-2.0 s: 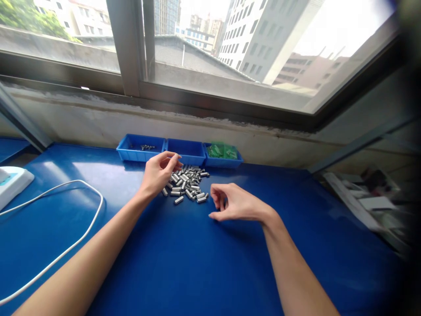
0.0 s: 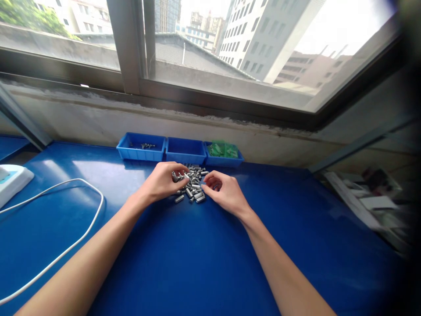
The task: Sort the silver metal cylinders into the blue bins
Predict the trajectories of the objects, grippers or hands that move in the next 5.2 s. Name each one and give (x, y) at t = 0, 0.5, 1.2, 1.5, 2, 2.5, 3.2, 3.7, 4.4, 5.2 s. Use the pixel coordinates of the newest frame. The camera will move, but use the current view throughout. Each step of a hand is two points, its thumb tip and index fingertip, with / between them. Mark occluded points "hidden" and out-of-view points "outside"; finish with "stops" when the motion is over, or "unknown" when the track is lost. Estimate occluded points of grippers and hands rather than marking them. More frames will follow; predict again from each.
small silver metal cylinder: hidden hidden hidden (204, 192) (204, 176) (199, 179) (163, 148) hidden hidden hidden
small silver metal cylinder: hidden hidden hidden hidden hidden hidden hidden (204, 181) (199, 181) (157, 147)
left hand: (188, 178)/(190, 174) (185, 172)/(188, 168) (182, 163)/(186, 160) (185, 166)/(188, 163) (190, 171)/(194, 166) (200, 179)/(198, 176) (165, 148)/(159, 138) (189, 167)/(190, 164) (201, 183)/(203, 178) (159, 144)/(155, 147)
right hand: (204, 185)/(204, 184) (204, 187)/(203, 186) (209, 189)/(206, 185) (210, 195)/(203, 190) (206, 178)/(207, 173) (202, 177)/(206, 176) (205, 191)/(200, 191) (204, 181)/(206, 178) (202, 177)/(204, 175) (202, 180)/(200, 180)

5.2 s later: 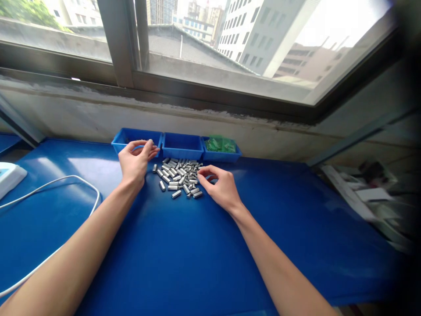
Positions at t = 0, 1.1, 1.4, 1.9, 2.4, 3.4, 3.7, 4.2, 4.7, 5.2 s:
small silver metal cylinder: hidden hidden hidden hidden (199, 180) (168, 151) (155, 140) hidden hidden hidden
small silver metal cylinder: hidden hidden hidden hidden hidden hidden hidden (195, 179) (194, 171) (175, 160)
left hand: (155, 139)/(150, 142) (180, 153)/(181, 158) (182, 156)/(183, 161) (186, 161)/(186, 166) (187, 162)/(186, 167) (172, 149)/(168, 150) (157, 141)/(154, 137) (179, 155)/(181, 153) (195, 172)/(196, 169) (175, 162)/(178, 158)
right hand: (200, 175)/(197, 175) (200, 180)/(199, 178) (197, 182)/(195, 180) (200, 180)/(195, 176) (200, 181)/(199, 181) (198, 174)/(200, 173) (196, 179)/(195, 178) (199, 181)/(195, 176) (194, 177)/(200, 169) (184, 190)/(179, 188)

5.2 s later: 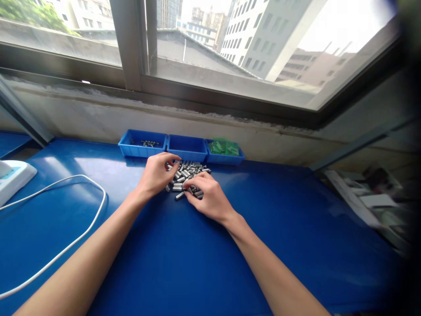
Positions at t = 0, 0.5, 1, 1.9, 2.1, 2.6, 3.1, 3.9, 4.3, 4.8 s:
small silver metal cylinder: hidden (184, 181) (195, 172) hidden hidden hidden hidden hidden hidden hidden
small silver metal cylinder: hidden hidden hidden hidden hidden (190, 194) (199, 173) (154, 140) hidden hidden
left hand: (179, 163)/(183, 160) (180, 163)/(184, 161) (198, 178)/(200, 169) (178, 160)/(180, 157) (190, 177)/(190, 182) (190, 174)/(190, 173) (199, 176)/(201, 169) (159, 141)/(156, 137) (174, 153)/(178, 153) (181, 165)/(187, 162)
right hand: (189, 191)/(184, 189) (187, 184)/(185, 176) (198, 172)/(204, 169) (194, 198)/(189, 200) (191, 198)/(187, 200) (193, 197)/(192, 197) (203, 171)/(204, 172) (198, 179)/(198, 182) (193, 190)/(193, 187) (193, 187)/(192, 187)

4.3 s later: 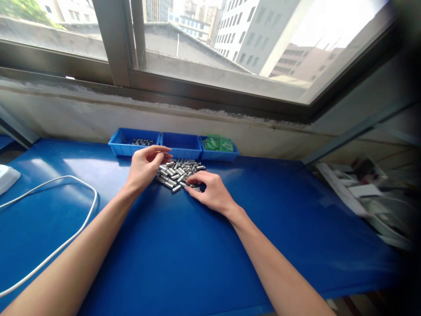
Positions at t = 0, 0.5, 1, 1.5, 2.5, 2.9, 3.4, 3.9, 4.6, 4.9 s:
small silver metal cylinder: hidden hidden (190, 177) (193, 170) (146, 142) hidden hidden hidden hidden hidden
small silver metal cylinder: hidden hidden hidden hidden hidden hidden (196, 169) (188, 175) hidden hidden
left hand: (166, 151)/(171, 150) (174, 162)/(180, 160) (174, 162)/(181, 160) (193, 177)/(196, 169) (150, 142)/(148, 136) (167, 151)/(168, 150) (187, 167)/(188, 161) (192, 177)/(189, 174) (159, 153)/(159, 155) (159, 158)/(165, 155)
right hand: (188, 187)/(187, 185) (187, 184)/(187, 184) (190, 180)/(192, 175) (195, 171)/(198, 169) (185, 191)/(182, 192) (190, 189)/(188, 192) (196, 171)/(202, 168) (190, 175)/(196, 174) (193, 177)/(191, 177) (191, 178)/(188, 178)

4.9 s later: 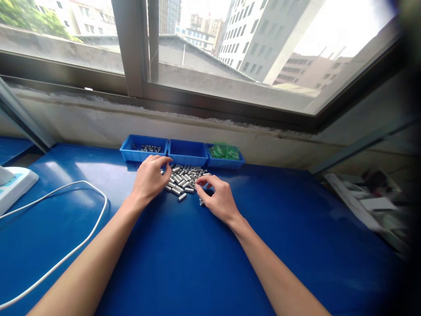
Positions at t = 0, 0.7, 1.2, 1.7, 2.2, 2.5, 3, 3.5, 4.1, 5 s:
small silver metal cylinder: hidden hidden hidden (177, 168) (150, 142) hidden hidden hidden hidden hidden
small silver metal cylinder: hidden hidden hidden hidden hidden hidden hidden (199, 185) (199, 180) (156, 146)
left hand: (167, 165)/(173, 162) (164, 172)/(169, 170) (167, 173)/(168, 174) (178, 167)/(180, 167) (155, 144)/(151, 137) (161, 149)/(157, 137) (188, 180)/(195, 178) (192, 190)/(198, 193) (200, 185)/(201, 181) (158, 145)/(152, 145)
right hand: (199, 185)/(196, 186) (197, 185)/(195, 185) (197, 185)/(195, 185) (199, 185)/(196, 185) (199, 186)/(197, 185) (197, 189)/(194, 190) (203, 191)/(197, 186) (202, 190)/(197, 183) (202, 178)/(210, 174) (197, 189)/(192, 188)

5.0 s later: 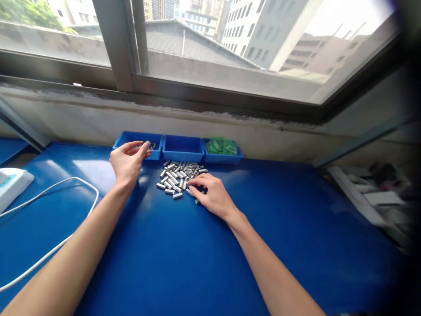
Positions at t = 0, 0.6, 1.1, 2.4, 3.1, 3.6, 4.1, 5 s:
small silver metal cylinder: hidden (190, 184) (192, 177) (155, 146) hidden hidden hidden hidden
small silver metal cylinder: hidden hidden hidden hidden hidden (199, 181) (193, 178) (153, 150)
left hand: (150, 142)/(145, 142) (172, 160)/(171, 161) (190, 182)/(197, 172) (156, 148)/(155, 144) (174, 164)/(176, 161) (175, 165)/(177, 162) (193, 183)/(198, 180) (158, 151)/(153, 148)
right hand: (192, 186)/(186, 185) (194, 187)/(188, 184) (195, 178)/(205, 175) (196, 184)/(192, 184) (197, 185)/(195, 186) (201, 185)/(199, 185) (196, 179)/(206, 174) (194, 183)/(192, 182)

